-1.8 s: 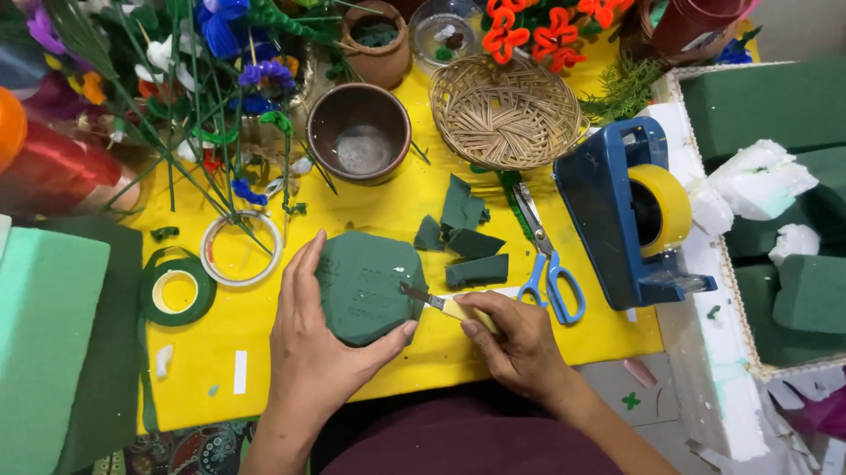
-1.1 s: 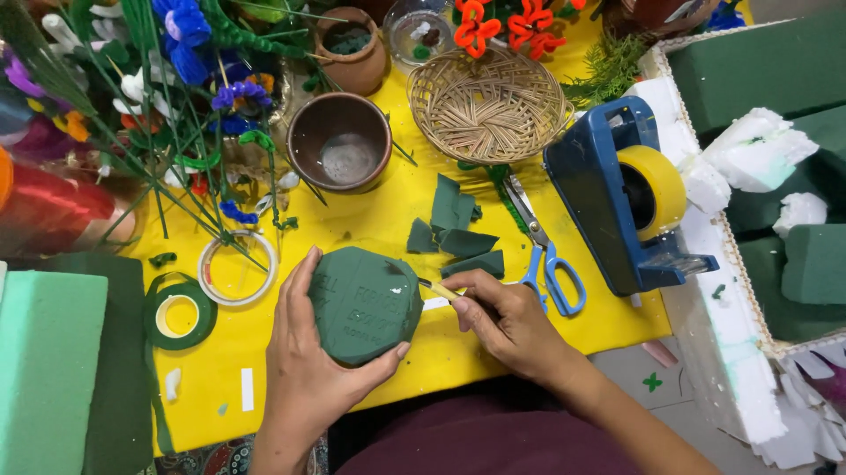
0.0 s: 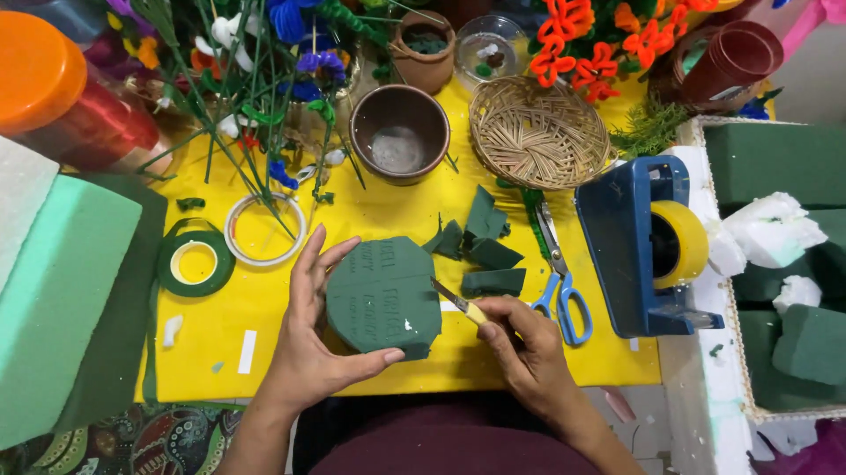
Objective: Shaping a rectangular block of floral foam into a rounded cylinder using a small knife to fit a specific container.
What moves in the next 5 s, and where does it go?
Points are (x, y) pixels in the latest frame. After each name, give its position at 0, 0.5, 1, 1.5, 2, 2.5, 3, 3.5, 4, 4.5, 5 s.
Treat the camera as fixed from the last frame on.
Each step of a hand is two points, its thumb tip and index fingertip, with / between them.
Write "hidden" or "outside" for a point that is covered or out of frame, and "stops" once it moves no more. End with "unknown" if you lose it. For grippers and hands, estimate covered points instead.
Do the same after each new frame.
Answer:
rounded green floral foam block: (382, 298) (389, 293) (392, 292) (377, 297) (364, 297) (363, 298) (340, 235) (403, 93) (414, 90) (396, 153) (394, 282)
small yellow-handled knife: (465, 307) (457, 312) (462, 299) (456, 296) (447, 304) (444, 291) (478, 294) (506, 288) stops
left hand: (397, 352)/(320, 229) (400, 349)/(332, 226) (400, 349)/(335, 222) (360, 342)/(321, 234) (388, 350)/(316, 254) (379, 350)/(319, 255) (376, 310)/(243, 182) (437, 147)/(340, 46) (441, 150)/(361, 45) (399, 208)/(324, 107) (416, 347)/(336, 231)
right hand: (485, 325)/(476, 307) (477, 329)/(468, 315) (479, 315)/(469, 300) (472, 308)/(457, 301) (465, 319)/(449, 304) (457, 304)/(442, 297) (493, 312)/(471, 292) (501, 312)/(481, 302) stops

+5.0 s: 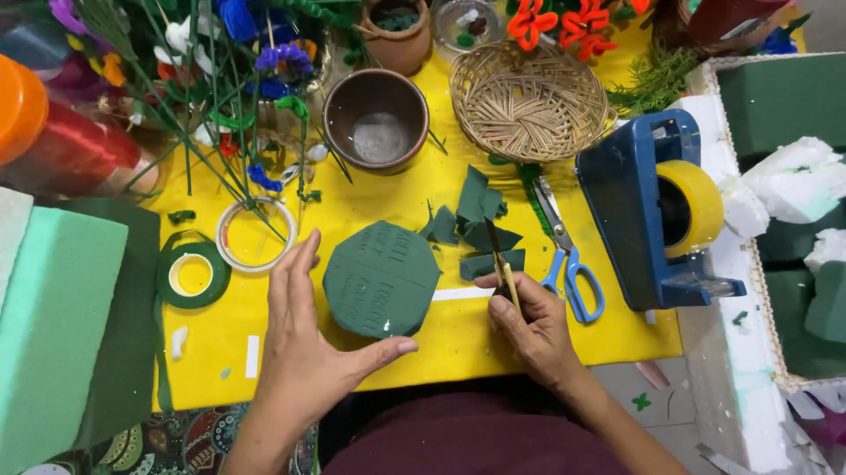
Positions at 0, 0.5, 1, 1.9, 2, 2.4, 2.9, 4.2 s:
rounded green floral foam block: (381, 280) (394, 276) (379, 269) (389, 267) (389, 267) (389, 264) (388, 266) (401, 253)
small yellow-handled knife: (502, 270) (497, 268) (464, 279) (448, 290) (448, 290) (479, 279) (472, 281) (458, 284)
left hand: (409, 344)/(315, 233) (402, 344)/(402, 216) (419, 303)/(324, 220) (430, 293)/(341, 226) (430, 292)/(343, 227) (429, 288)/(338, 220) (428, 290)/(337, 223) (447, 278)/(361, 208)
right hand: (495, 300)/(480, 286) (495, 301)/(476, 269) (479, 319)/(473, 275) (483, 334)/(474, 289) (483, 333)/(474, 287) (508, 315)/(470, 297) (504, 315)/(491, 337) (494, 339)/(479, 290)

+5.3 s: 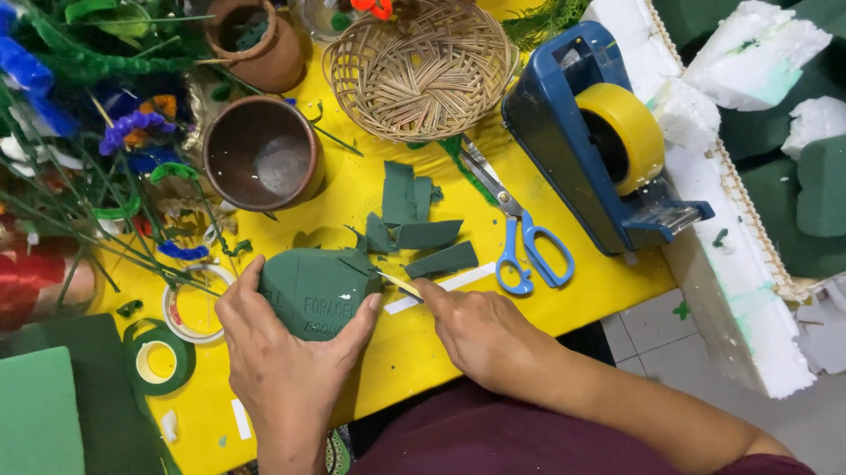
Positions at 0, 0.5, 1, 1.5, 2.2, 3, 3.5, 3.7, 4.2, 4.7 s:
rounded green floral foam block: (316, 292) (295, 301) (303, 316) (298, 307) (302, 303) (299, 307) (283, 315) (291, 317) stops
small yellow-handled knife: (394, 281) (391, 280) (379, 289) (377, 309) (377, 294) (382, 285) (381, 287) (383, 286) (366, 308) (372, 296)
left hand: (372, 296)/(258, 262) (342, 312)/(234, 276) (375, 355)/(265, 262) (354, 319)/(235, 273) (355, 317)/(245, 269) (352, 323)/(236, 277) (332, 358)/(209, 285) (342, 358)/(222, 289) (350, 346)/(228, 295) (351, 347)/(232, 292)
right hand: (442, 321)/(417, 283) (437, 316)/(413, 288) (418, 325)/(390, 295) (426, 342)/(393, 300) (427, 332)/(392, 292) (428, 325)/(401, 286) (416, 325)/(395, 293) (416, 322)/(392, 285) (418, 343)/(385, 301) (424, 332)/(388, 294)

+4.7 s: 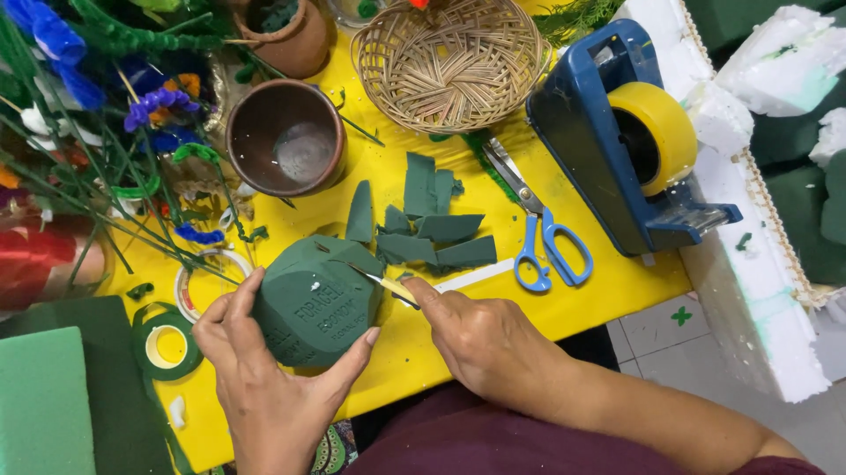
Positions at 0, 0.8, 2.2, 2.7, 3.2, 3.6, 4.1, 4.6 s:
rounded green floral foam block: (317, 300) (316, 303) (321, 302) (325, 303) (326, 300) (329, 296) (299, 298) (304, 307)
small yellow-handled knife: (390, 285) (404, 273) (385, 302) (396, 283) (399, 275) (400, 270) (404, 277) (405, 279)
left hand: (370, 334)/(254, 273) (366, 334)/(251, 281) (379, 323)/(266, 265) (380, 323)/(272, 266) (380, 321)/(274, 262) (382, 313)/(277, 256) (332, 315)/(246, 278) (356, 324)/(255, 277)
right hand: (441, 323)/(406, 283) (455, 319)/(426, 272) (446, 326)/(410, 293) (449, 313)/(416, 279) (450, 309)/(417, 272) (448, 308)/(418, 271) (444, 316)/(422, 285) (443, 319)/(421, 285)

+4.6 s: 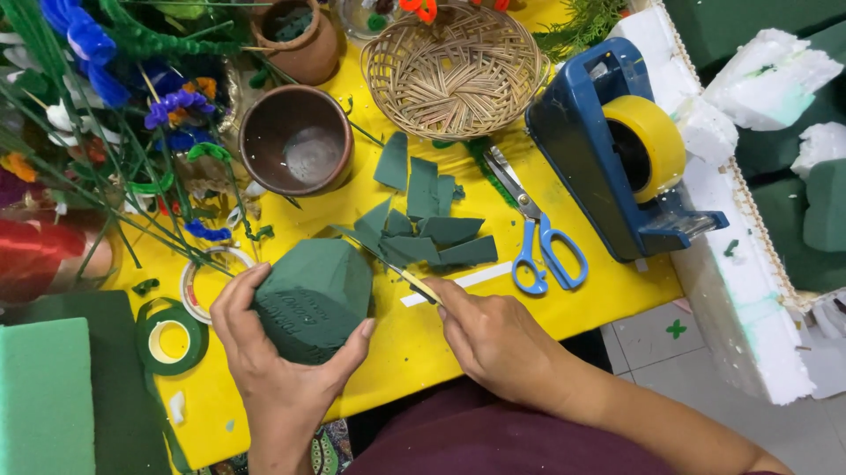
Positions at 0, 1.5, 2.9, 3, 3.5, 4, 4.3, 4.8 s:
rounded green floral foam block: (312, 300) (325, 296) (305, 294) (305, 293) (298, 294) (291, 292) (282, 290) (293, 286)
small yellow-handled knife: (408, 277) (398, 275) (377, 284) (378, 282) (387, 271) (383, 275) (383, 272) (374, 283)
left hand: (361, 318)/(266, 269) (370, 315)/(280, 267) (353, 306)/(244, 267) (353, 306)/(245, 266) (338, 305)/(236, 272) (346, 332)/(222, 241) (334, 311)/(208, 247) (346, 320)/(215, 239)
right hand: (444, 317)/(424, 283) (441, 311)/(415, 275) (429, 321)/(398, 280) (426, 317)/(398, 278) (433, 306)/(408, 273) (419, 309)/(394, 276) (418, 309)/(394, 272) (420, 318)/(394, 278)

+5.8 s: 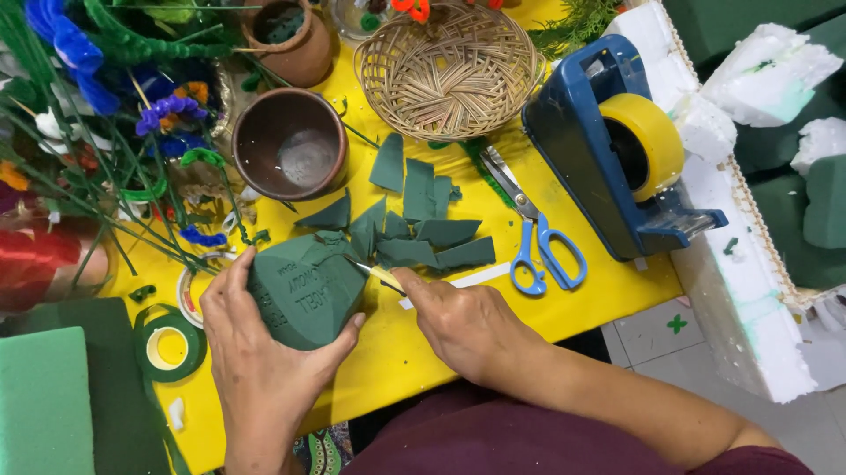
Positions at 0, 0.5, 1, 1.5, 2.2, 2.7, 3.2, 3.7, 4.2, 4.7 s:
rounded green floral foam block: (307, 290) (302, 289) (291, 290) (294, 287) (297, 286) (297, 287) (302, 300) (313, 300) (300, 302) (346, 285)
small yellow-handled knife: (378, 274) (389, 270) (387, 276) (368, 294) (377, 274) (381, 268) (387, 274) (384, 272) (406, 271) (408, 228)
left hand: (356, 318)/(247, 249) (353, 319)/(238, 253) (328, 343)/(226, 241) (345, 311)/(229, 247) (353, 309)/(241, 251) (350, 315)/(242, 250) (338, 346)/(248, 251) (351, 348)/(269, 259) (274, 330)/(239, 263) (310, 354)/(287, 261)
right hand: (431, 310)/(393, 275) (430, 302)/(405, 276) (423, 311)/(398, 279) (421, 326)/(392, 290) (425, 311)/(393, 274) (420, 304)/(398, 270) (429, 309)/(393, 272) (432, 306)/(405, 274) (433, 300)/(410, 281) (413, 269)/(400, 248)

